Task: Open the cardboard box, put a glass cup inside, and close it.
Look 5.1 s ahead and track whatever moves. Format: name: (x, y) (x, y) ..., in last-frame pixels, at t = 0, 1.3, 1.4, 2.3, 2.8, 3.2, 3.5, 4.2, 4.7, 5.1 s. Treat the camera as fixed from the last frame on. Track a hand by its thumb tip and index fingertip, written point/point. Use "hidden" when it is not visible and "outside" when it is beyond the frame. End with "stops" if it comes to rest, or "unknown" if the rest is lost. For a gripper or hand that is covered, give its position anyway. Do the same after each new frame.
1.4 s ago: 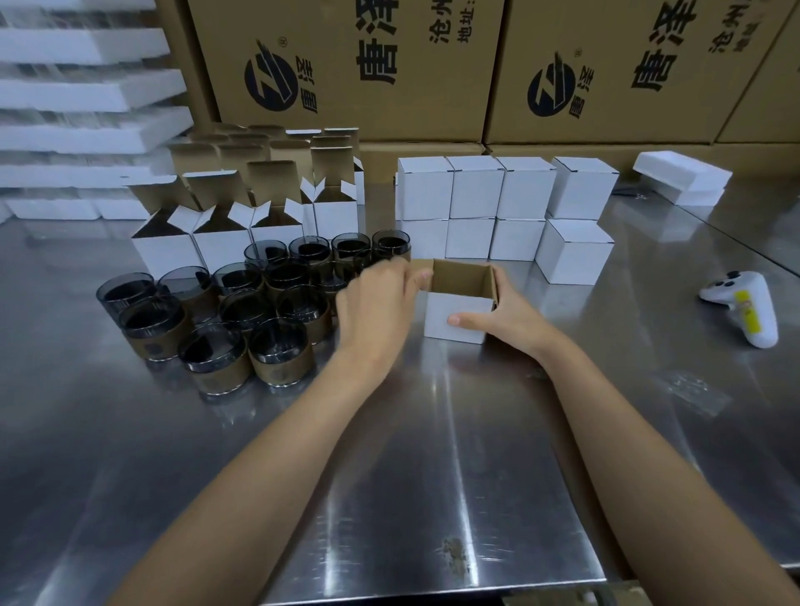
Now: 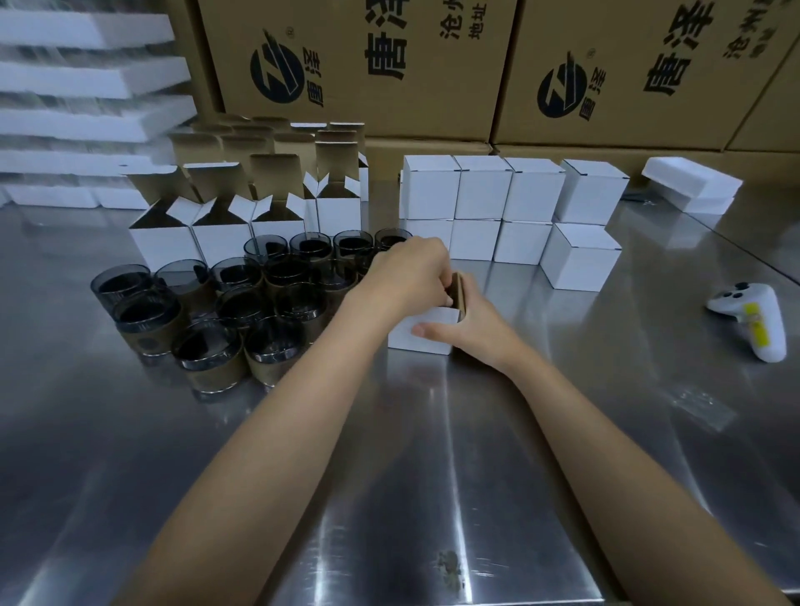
small white cardboard box: (422, 322) (430, 313) (430, 314) (430, 314) (430, 314) (430, 314) (430, 315) (428, 311) (437, 313) (436, 312)
left hand: (442, 294)/(447, 288) (387, 269)/(407, 264) (410, 281)/(406, 262) (409, 289)/(395, 264) (410, 285)/(406, 251) (408, 279)/(411, 266) (406, 277)/(409, 264) (416, 271)/(410, 260) (420, 286)/(414, 270) (422, 290)/(416, 266)
right hand: (415, 330)/(437, 290) (428, 333)/(445, 261) (428, 333)/(445, 260) (448, 270)/(429, 267) (442, 279)/(429, 258) (451, 273)/(445, 253) (456, 288)/(454, 259) (451, 291)/(448, 267) (452, 285)/(450, 296) (446, 295)/(440, 260)

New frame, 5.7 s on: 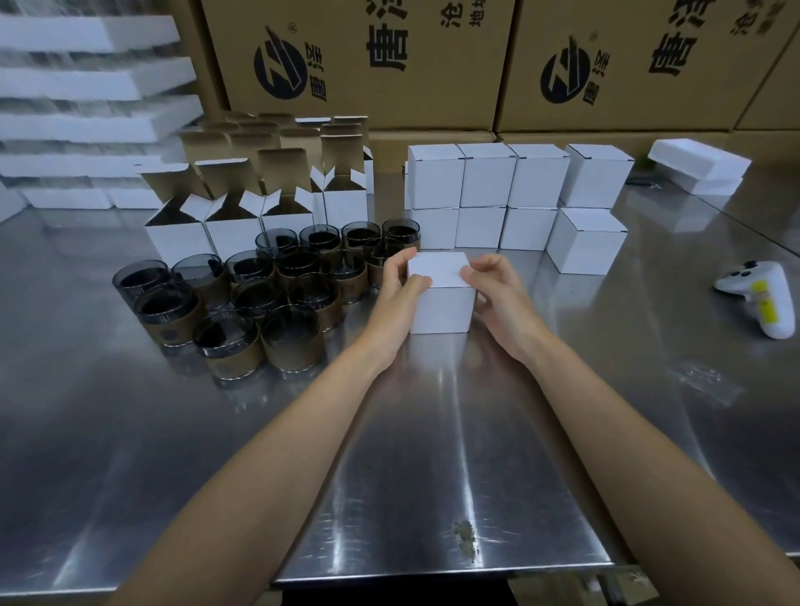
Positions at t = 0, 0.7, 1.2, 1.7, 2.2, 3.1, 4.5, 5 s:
small white cardboard box: (441, 295) (510, 256) (535, 237) stops
small white cardboard box: (345, 201) (345, 201) (345, 201) (345, 201) (345, 201) (342, 200) (434, 288) (437, 289)
left hand: (424, 276)/(416, 249) (486, 265)/(492, 236) (502, 265)/(517, 211) (444, 253)/(456, 260) (389, 276)/(409, 280) (405, 267)/(411, 276) (417, 260)/(415, 265) (395, 255)/(400, 260)
right hand: (461, 267)/(471, 265) (526, 250)/(521, 247) (538, 255)/(550, 223) (470, 258)/(454, 245) (400, 271)/(376, 265) (360, 198)/(352, 192) (440, 273)/(432, 261) (468, 260)/(473, 251)

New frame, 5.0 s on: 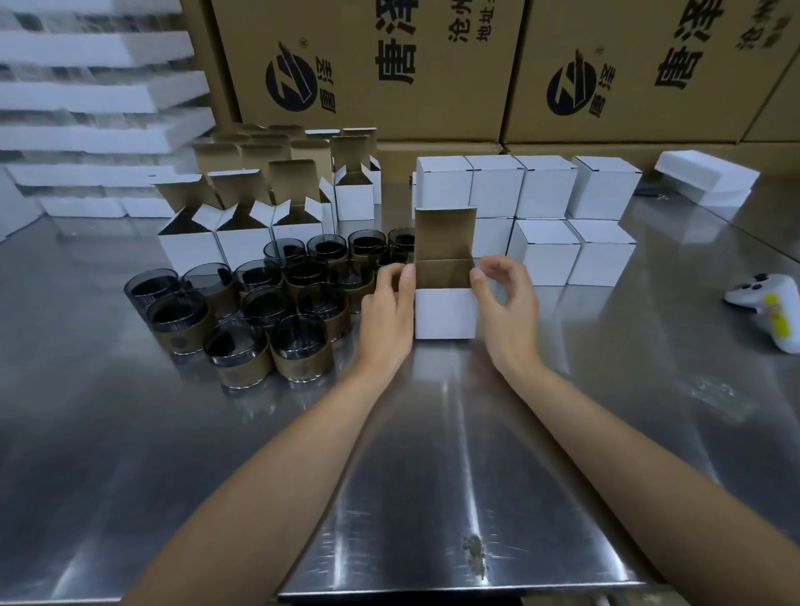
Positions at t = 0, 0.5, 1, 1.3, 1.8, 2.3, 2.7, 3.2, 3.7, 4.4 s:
small white cardboard box: (445, 300) (447, 296) (450, 301) (451, 305) (460, 318) (464, 315) (450, 321) (460, 309) (453, 308) (447, 302)
smoked glass cup with brown sleeve: (394, 260) (394, 260) (394, 260) (394, 260) (394, 260) (394, 260) (389, 274) (450, 245) (447, 275) (441, 281)
left hand: (404, 266)/(409, 271) (399, 281)/(402, 266) (418, 278)/(422, 279) (418, 281)/(420, 299) (467, 324)/(418, 293) (471, 317)/(438, 272) (468, 324)/(435, 273) (463, 315)/(412, 251) (458, 311)/(403, 249) (448, 307)/(408, 249)
right hand: (477, 271)/(481, 262) (487, 281)/(474, 268) (483, 282)/(468, 254) (483, 278)/(473, 253) (488, 284)/(479, 284) (438, 230)/(411, 225) (392, 270)/(388, 266) (445, 223)/(458, 228) (441, 291)/(429, 260) (505, 203)/(483, 196)

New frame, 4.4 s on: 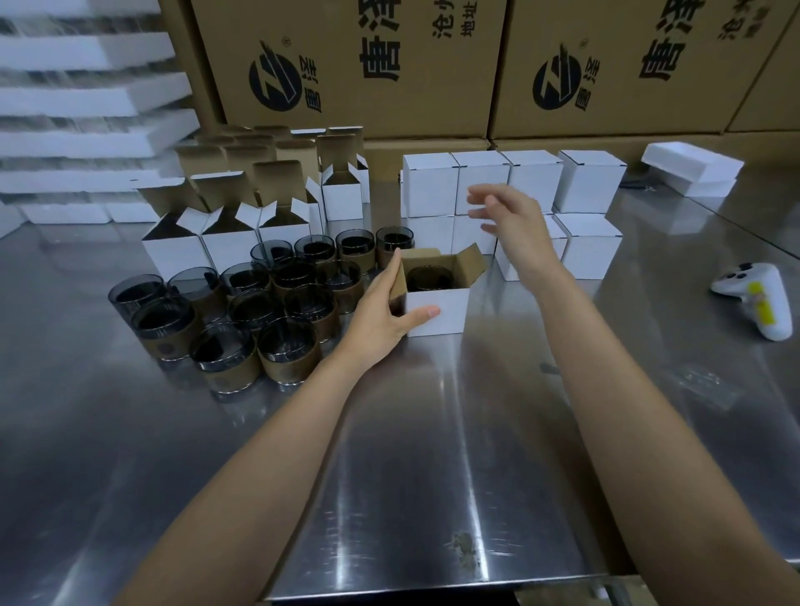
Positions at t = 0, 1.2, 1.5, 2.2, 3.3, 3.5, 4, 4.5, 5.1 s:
small white cardboard box: (436, 300) (435, 301) (435, 302) (435, 300) (430, 301) (428, 301) (426, 302) (426, 303) (446, 281)
left hand: (437, 304)/(395, 248) (438, 303)/(413, 245) (438, 302)/(429, 269) (427, 294)/(396, 251) (417, 284)/(403, 258) (415, 279)/(402, 260) (423, 282)/(409, 260) (415, 284)/(408, 262) (413, 276)/(410, 268)
right hand: (490, 199)/(469, 192) (444, 281)/(439, 254) (447, 279)/(464, 237) (459, 259)/(445, 261) (436, 267)/(421, 268) (432, 277)/(420, 268) (436, 268)/(430, 262) (430, 288)/(425, 276) (444, 284)/(454, 263)

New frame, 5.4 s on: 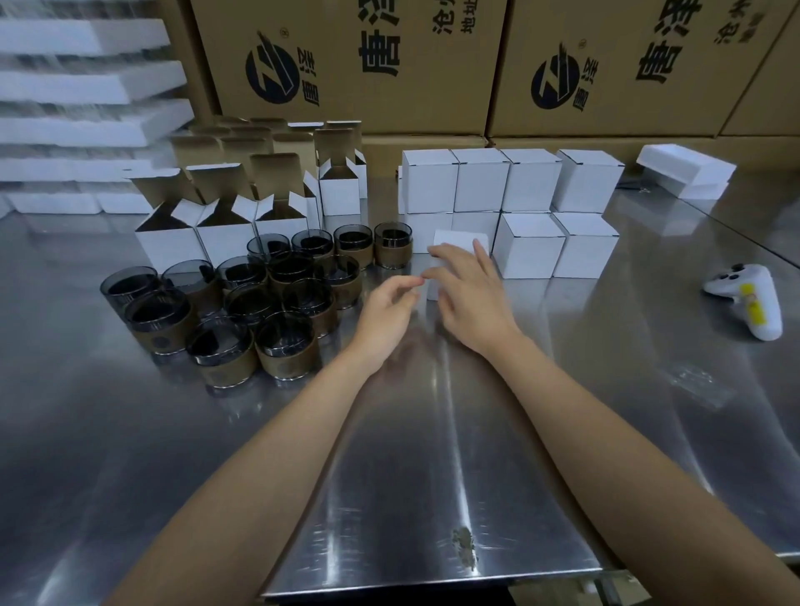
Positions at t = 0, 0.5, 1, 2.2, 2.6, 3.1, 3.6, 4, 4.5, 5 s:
small white cardboard box: (458, 260) (478, 247) (483, 241) stops
small white cardboard box: (339, 191) (339, 191) (339, 191) (339, 191) (337, 185) (352, 176) (410, 257) (411, 280) (416, 283) (418, 283)
left hand: (411, 291)/(423, 277) (411, 296)/(429, 288) (400, 286)/(417, 277) (402, 276)/(413, 282) (405, 285)/(418, 278) (376, 263)/(390, 261) (377, 260)/(381, 251) (397, 260)/(386, 255) (389, 263)/(378, 257) (374, 262)/(359, 243)
right hand: (453, 291)/(430, 272) (484, 278)/(462, 280) (449, 271)/(430, 270) (362, 203)/(351, 186) (354, 200)/(347, 180) (372, 167)/(381, 164) (432, 275)/(441, 272) (424, 278)/(421, 269) (418, 282)/(448, 239) (415, 295)/(441, 259)

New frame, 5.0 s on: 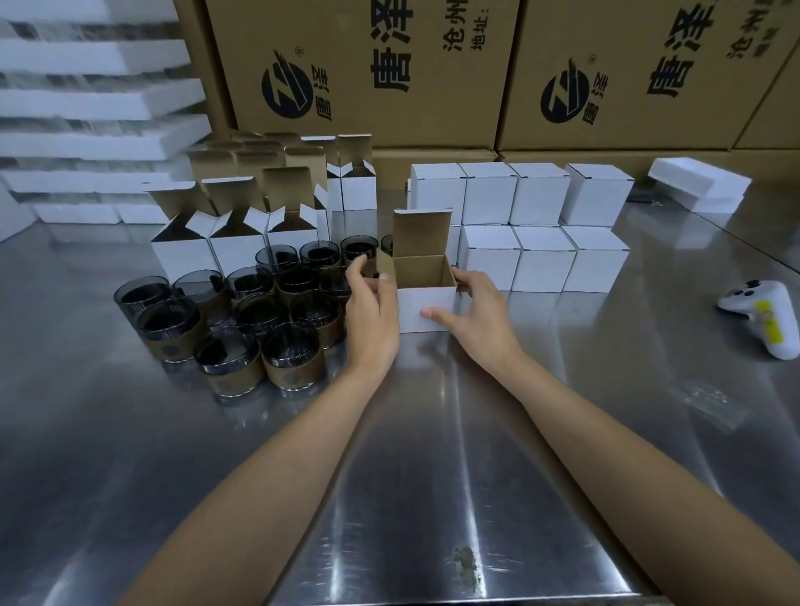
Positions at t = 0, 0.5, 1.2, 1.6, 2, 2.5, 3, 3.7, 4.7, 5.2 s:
small white cardboard box: (424, 296) (428, 302) (426, 315) (431, 315) (431, 313) stops
smoked glass cup with brown sleeve: (386, 245) (386, 245) (386, 245) (386, 245) (398, 250) (412, 252) (438, 244) (419, 287) stops
left hand: (381, 275)/(367, 255) (404, 277)/(392, 270) (415, 289)/(397, 281) (444, 307)/(407, 263) (449, 319)/(410, 265) (451, 315)/(411, 261) (443, 310)/(402, 266) (440, 304)/(396, 257) (438, 302)/(384, 251) (355, 259)/(383, 254)
right hand: (422, 307)/(448, 271) (424, 310)/(455, 272) (422, 322)/(442, 272) (466, 226)/(444, 237) (434, 258)/(399, 246) (419, 246)/(411, 240) (441, 222)/(434, 209) (431, 291)/(421, 287) (446, 283)/(437, 272) (448, 282)/(440, 268)

